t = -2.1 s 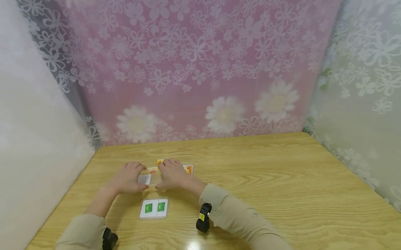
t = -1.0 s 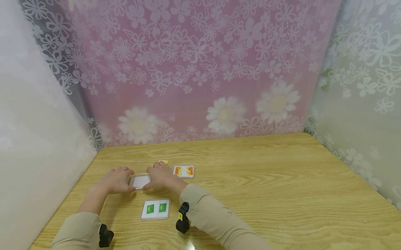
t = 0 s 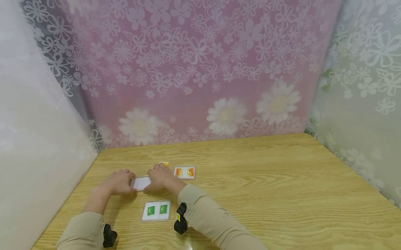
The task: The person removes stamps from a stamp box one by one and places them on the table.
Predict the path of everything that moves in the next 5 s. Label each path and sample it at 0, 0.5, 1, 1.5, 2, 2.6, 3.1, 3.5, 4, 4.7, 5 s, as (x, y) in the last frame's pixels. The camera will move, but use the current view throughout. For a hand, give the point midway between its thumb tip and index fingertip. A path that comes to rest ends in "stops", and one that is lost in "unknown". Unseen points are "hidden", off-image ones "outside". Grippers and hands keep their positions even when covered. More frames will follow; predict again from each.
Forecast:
left hand: (141, 185) (141, 185) (142, 185) (143, 185) (143, 185) (142, 178) (144, 178) (147, 181) (152, 194) (155, 211) (157, 211)
right hand: (151, 183) (152, 185) (153, 185) (153, 185) (153, 185) (160, 177) (165, 177) (169, 185) (169, 200) (168, 211) (169, 210)

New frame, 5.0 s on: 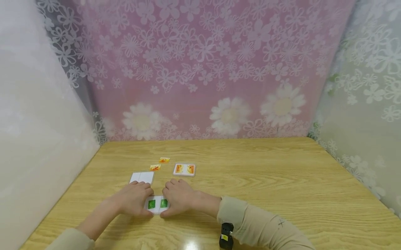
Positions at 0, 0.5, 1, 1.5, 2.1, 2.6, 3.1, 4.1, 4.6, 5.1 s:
clear plastic box lid: (157, 204) (159, 203) (159, 203) (159, 203) (158, 203) (160, 201) (168, 199) (183, 191) (195, 189) (198, 197)
right hand: (169, 205) (171, 205) (170, 205) (170, 204) (169, 201) (173, 197) (180, 195) (193, 191) (205, 189) (207, 196)

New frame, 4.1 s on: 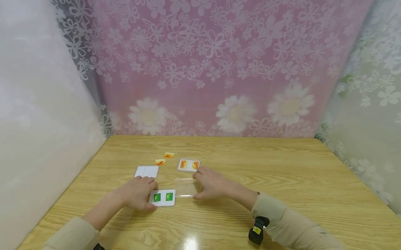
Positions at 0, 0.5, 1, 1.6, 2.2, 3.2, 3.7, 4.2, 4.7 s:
clear plastic box lid: (187, 187) (200, 186) (203, 194) (200, 200) (199, 202) stops
right hand: (198, 187) (210, 186) (211, 193) (209, 200) (207, 201) (193, 181) (179, 184) (173, 190) (173, 194)

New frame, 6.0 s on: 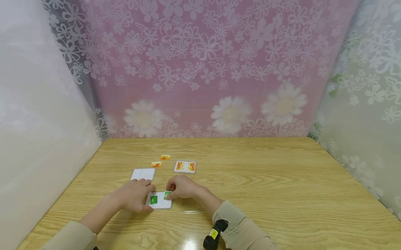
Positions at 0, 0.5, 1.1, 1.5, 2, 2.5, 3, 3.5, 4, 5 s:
green stamp: (167, 195) (168, 196) (168, 188) stops
right hand: (172, 195) (173, 193) (174, 185) (175, 181) (175, 182) (176, 184) (176, 183) (174, 180) (161, 187) (159, 197)

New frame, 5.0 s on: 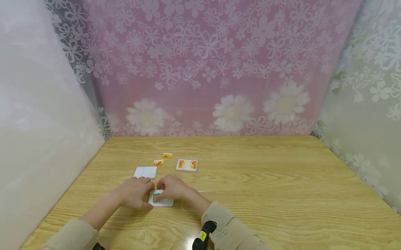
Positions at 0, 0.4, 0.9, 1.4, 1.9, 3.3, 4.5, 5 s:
green stamp: (156, 197) (156, 196) (156, 195) (158, 192) (159, 190) (161, 182) (158, 184) (158, 185)
right hand: (161, 195) (161, 195) (161, 196) (161, 195) (161, 193) (167, 178) (166, 181) (165, 181)

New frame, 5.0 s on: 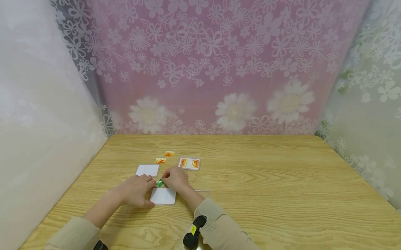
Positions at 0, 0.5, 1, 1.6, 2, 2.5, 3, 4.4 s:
clear plastic box lid: (199, 197) (199, 197) (199, 197) (199, 197) (199, 197) (196, 199) (196, 200) (192, 190)
left hand: (160, 197) (160, 197) (162, 191) (173, 181) (184, 182) (192, 191) (193, 200) (189, 192)
right hand: (167, 180) (168, 179) (172, 170) (187, 163) (198, 175) (207, 190) (208, 199) (203, 189)

